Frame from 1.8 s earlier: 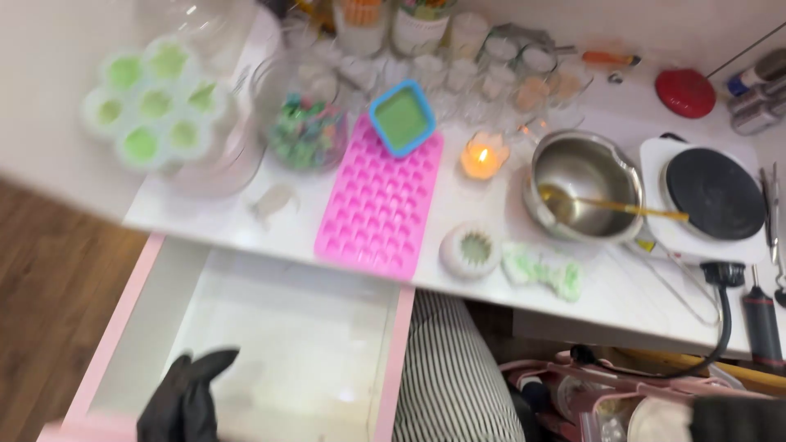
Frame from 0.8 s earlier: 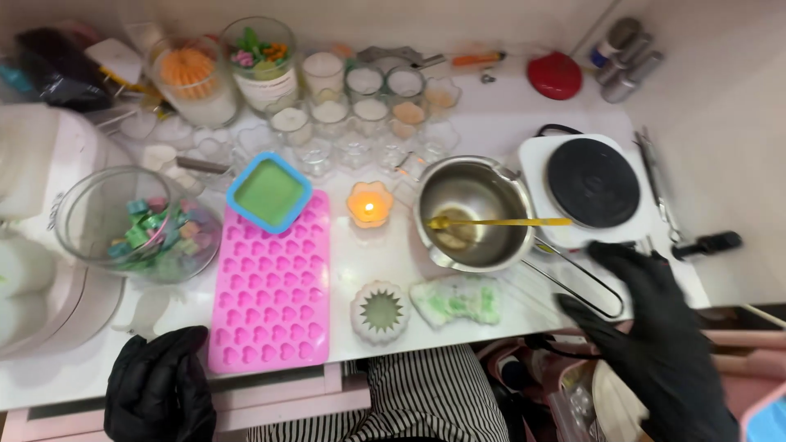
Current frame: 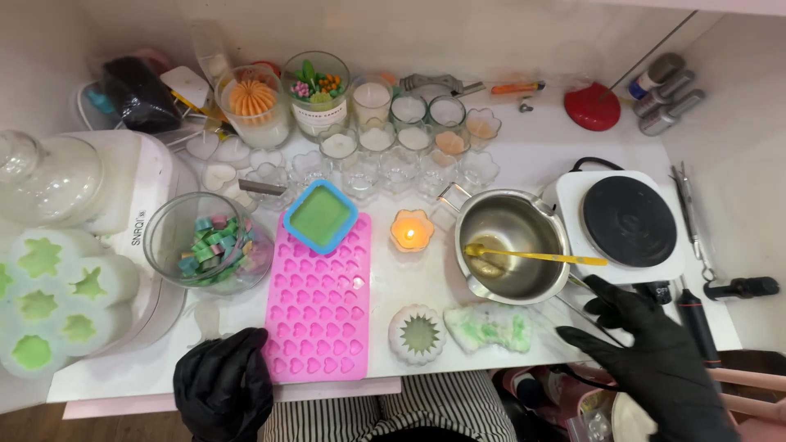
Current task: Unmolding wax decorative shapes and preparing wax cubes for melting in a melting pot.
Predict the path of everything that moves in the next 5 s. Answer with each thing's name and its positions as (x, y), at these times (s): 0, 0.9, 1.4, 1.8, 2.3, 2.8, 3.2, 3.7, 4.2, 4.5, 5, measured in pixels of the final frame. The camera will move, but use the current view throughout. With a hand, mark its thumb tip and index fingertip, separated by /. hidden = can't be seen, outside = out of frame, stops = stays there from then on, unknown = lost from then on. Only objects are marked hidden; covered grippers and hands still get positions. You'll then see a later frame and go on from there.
steel melting pot with gold spoon: (511, 247) (697, 210) (664, 207) stops
small round white silicone mold: (418, 334) (418, 334) (418, 334) (432, 327) (443, 325) (426, 299) (427, 310) (441, 317) (442, 314) (438, 298) (440, 297)
dark green ribbed wax cactus: (419, 334) (419, 334) (419, 334) (431, 325) (444, 323) (435, 320) (427, 317) (442, 335) (442, 340) (438, 329) (446, 329)
green-stained white wipe: (488, 328) (488, 328) (488, 328) (488, 328) (545, 282) (561, 298) stops
right hand: (567, 333)/(588, 277) (747, 325)/(764, 292) (650, 361)/(670, 295) (455, 365)/(447, 282) (504, 314)/(512, 270) (450, 312)/(448, 280) (460, 291)/(449, 269) (477, 298)/(465, 288) (482, 300)/(470, 289) (465, 309)/(453, 279) (488, 285)/(464, 272)

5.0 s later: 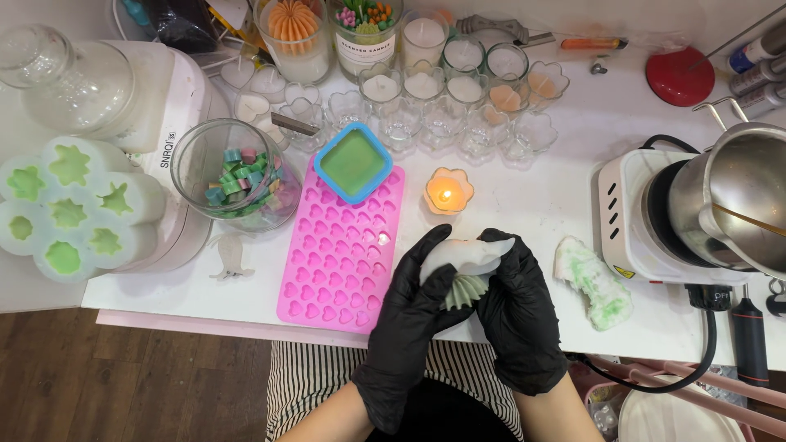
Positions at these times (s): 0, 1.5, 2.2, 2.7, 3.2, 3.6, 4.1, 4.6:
small round white silicone mold: (464, 258) (448, 252) (397, 243) (412, 270) (430, 301) (510, 250) (398, 280) (152, 319)
dark green ribbed wax cactus: (464, 291) (457, 323) (494, 270) (566, 203) (561, 180) (551, 193) stops
left hand: (444, 273)/(445, 235) (413, 252)/(438, 239) (402, 292)/(372, 247) unknown
right hand: (515, 254)/(492, 237) (450, 338)/(458, 297) (525, 260)/(484, 239) (567, 203)/(572, 179) (547, 197)/(566, 160) (526, 276)/(532, 229) (412, 284)/(404, 234) (72, 186)/(103, 143)

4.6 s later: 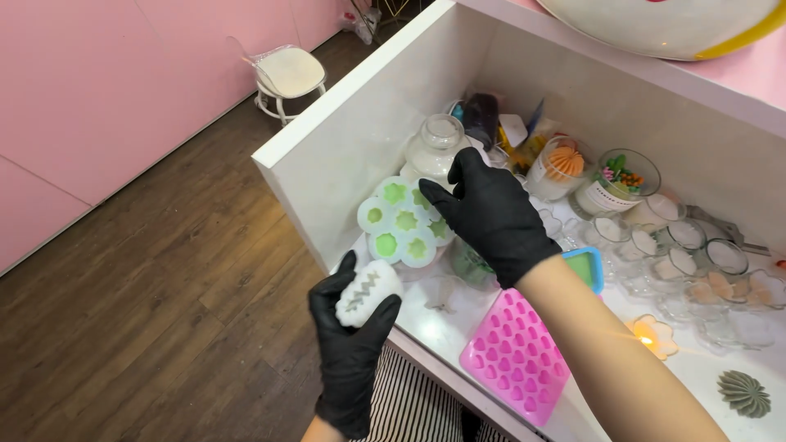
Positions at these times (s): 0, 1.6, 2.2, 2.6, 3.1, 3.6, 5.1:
small round white silicone mold: (367, 293) (385, 216) stops
seven-cavity silicone succulent mold: (404, 221) outside outside outside outside outside outside
light green beaded wax succulent: (394, 193) outside outside outside outside outside outside
bright green wax rosette: (386, 244) (700, 405) hidden hidden hidden hidden outside
left hand: (394, 304)/(352, 277) (419, 249)/(370, 210) (623, 409)/(610, 406) (612, 398)/(604, 399) (605, 417)/(600, 405) outside outside
right hand: (427, 192)/(457, 178) outside outside/(640, 441) outside/(631, 441) outside outside outside

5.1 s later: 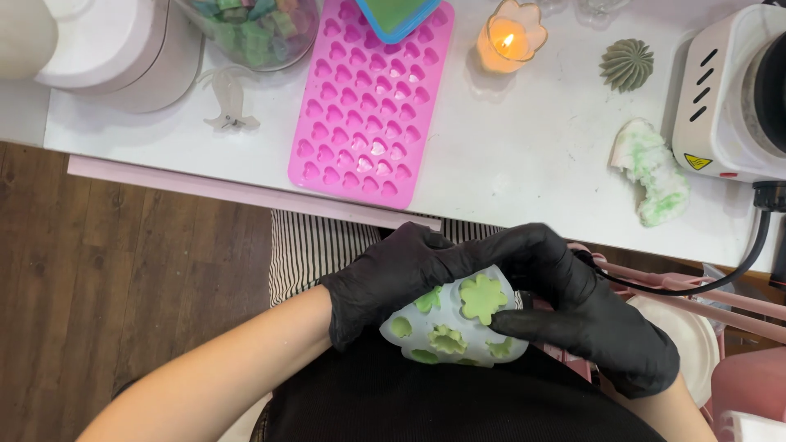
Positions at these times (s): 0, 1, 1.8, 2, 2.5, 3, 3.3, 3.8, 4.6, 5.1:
seven-cavity silicone succulent mold: (452, 325) (450, 328) (453, 326) (451, 323) (449, 320) (442, 313) (441, 317) (441, 311) (473, 283) (485, 229)
light green beaded wax succulent: (483, 298) (478, 295) (491, 309) (485, 297) (478, 296) (463, 272) (461, 277) (463, 267) (538, 37) (544, 32)
light green wax succulent: (499, 349) hidden hidden hidden hidden hidden hidden hidden (529, 276) (528, 181)
light green wax rosette: hidden hidden hidden hidden hidden hidden hidden hidden (504, 306) (534, 235)
bright green wax rosette: (424, 356) (428, 361) (428, 359) (429, 359) (426, 357) (424, 354) (422, 355) (428, 344) (465, 320) (510, 273)
left hand: (481, 258)/(457, 286) (480, 264)/(489, 269) (496, 264)/(481, 297) (491, 254)/(481, 287) (481, 247)/(469, 286) (456, 237)/(472, 256) (450, 237)/(452, 270) (462, 226)/(457, 264) (482, 249)/(470, 247) (442, 162)/(462, 160)
right hand: (500, 326)/(489, 254) (476, 334)/(484, 268) (509, 325)/(489, 265) (507, 311)/(483, 254) (490, 312)/(479, 255) (474, 299)/(488, 233) (467, 303)/(460, 247) (461, 285)/(460, 238) (549, 45)/(557, 22) (540, 217)/(527, 167)

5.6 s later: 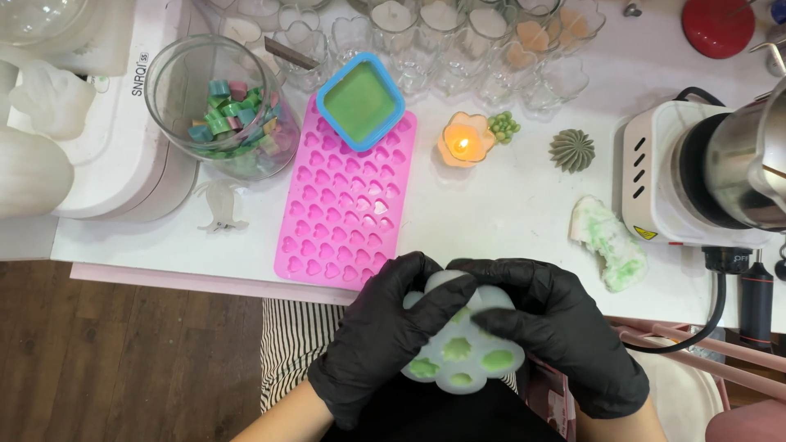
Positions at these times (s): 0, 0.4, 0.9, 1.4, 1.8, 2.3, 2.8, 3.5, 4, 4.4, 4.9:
seven-cavity silicone succulent mold: (457, 341) (451, 377) (452, 390) (448, 390) (448, 388) (469, 335) (482, 286) (451, 386) (450, 388) (450, 389) (439, 386)
light green wax succulent: (461, 316) (448, 336) (459, 349) (441, 346) (453, 342) (524, 154) (518, 151) stops
light green wax rosette: hidden hidden hidden hidden hidden (496, 304) (490, 255) (462, 353) (466, 350) (458, 358) (446, 355)
bright green wax rosette: (497, 361) (491, 391) (493, 398) (490, 414) (486, 412) (513, 342) (522, 269) hidden hidden hidden hidden
left hand: (466, 295)/(450, 293) (441, 303)/(455, 306) (453, 310)/(468, 319) (444, 304)/(461, 312) (445, 299)/(446, 319) (443, 274)/(442, 283) (424, 254)/(437, 234) (460, 310)/(453, 321) (464, 316)/(459, 330) (455, 313)/(455, 323) (455, 302)/(437, 329)
right hand: (484, 322)/(468, 278) (488, 346)/(470, 301) (495, 358)/(483, 297) (475, 359)/(464, 301) (467, 371)/(434, 333) (538, 160)/(530, 145) (535, 245)/(517, 211) (487, 368)/(475, 312) (489, 361)/(474, 299) (484, 357)/(473, 295) (449, 384)/(439, 321)

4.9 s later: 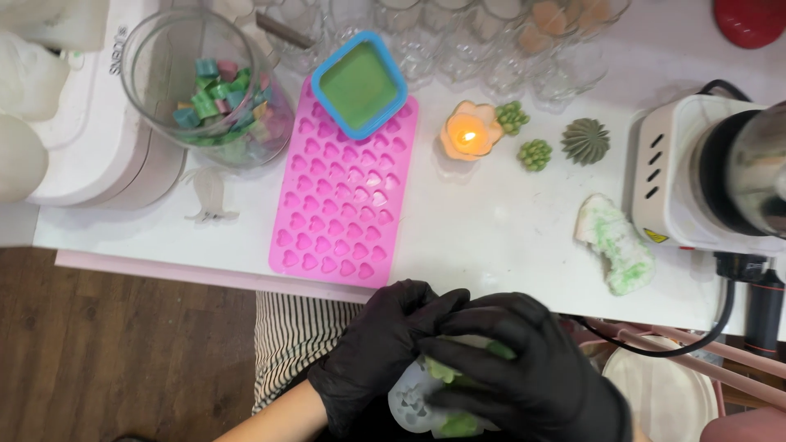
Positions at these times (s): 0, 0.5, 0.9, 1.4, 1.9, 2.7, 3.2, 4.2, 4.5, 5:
seven-cavity silicone succulent mold: (436, 395) (454, 323) (460, 305) (464, 298) (443, 379) (443, 381) (449, 353) (451, 336) (449, 350) (452, 353)
light green wax rosette: (445, 366) (562, 184) (548, 158) (539, 158) stops
bright green wax rosette: hidden (486, 288) (479, 258) (463, 302) (446, 347) (439, 350) (487, 240) (499, 181) stops
left hand: (455, 305)/(436, 332) (425, 261)/(425, 262) (424, 257)/(435, 245) (468, 287)/(449, 278) (456, 301)/(468, 313) (451, 293)/(442, 326) (441, 277)/(429, 306) (446, 276)/(425, 271) (442, 263)/(447, 285) (441, 259)/(455, 279)
right hand: (446, 393)/(438, 329) (572, 177)/(575, 162) (572, 162)/(574, 145) (468, 323)/(471, 269) (485, 371)/(465, 308) (459, 370)/(450, 288) (503, 243)/(486, 227) (451, 326)/(454, 277) (465, 331)/(464, 281) (479, 329)/(462, 279)

